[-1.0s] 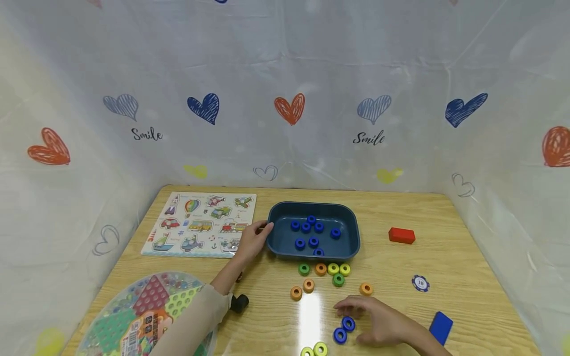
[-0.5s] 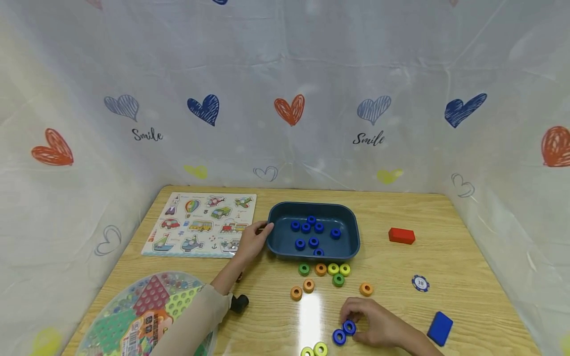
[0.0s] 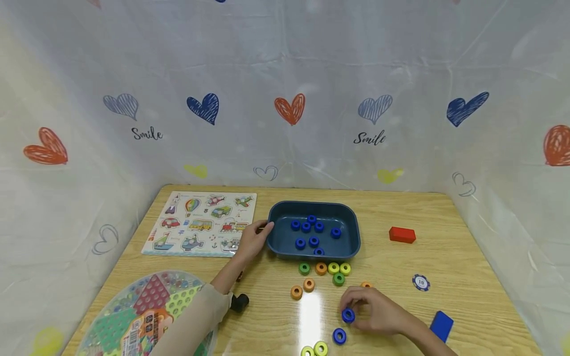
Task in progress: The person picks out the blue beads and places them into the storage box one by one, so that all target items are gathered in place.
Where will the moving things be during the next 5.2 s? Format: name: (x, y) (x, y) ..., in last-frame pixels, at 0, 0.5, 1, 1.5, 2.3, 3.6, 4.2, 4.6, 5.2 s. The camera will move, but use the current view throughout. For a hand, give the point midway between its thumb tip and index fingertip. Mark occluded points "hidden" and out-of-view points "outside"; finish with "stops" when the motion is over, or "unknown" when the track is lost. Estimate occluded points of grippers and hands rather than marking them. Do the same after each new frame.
blue ring bead: (348, 315) (339, 261) (329, 229) (325, 244) stops
blue ring bead: (339, 336) (339, 336) (339, 336) (339, 336) (339, 336) (336, 337) (335, 323) (334, 292) (325, 236)
right hand: (343, 319) (335, 265) (326, 232) (323, 225) (325, 252) (334, 344) (333, 329) (330, 297) (321, 240)

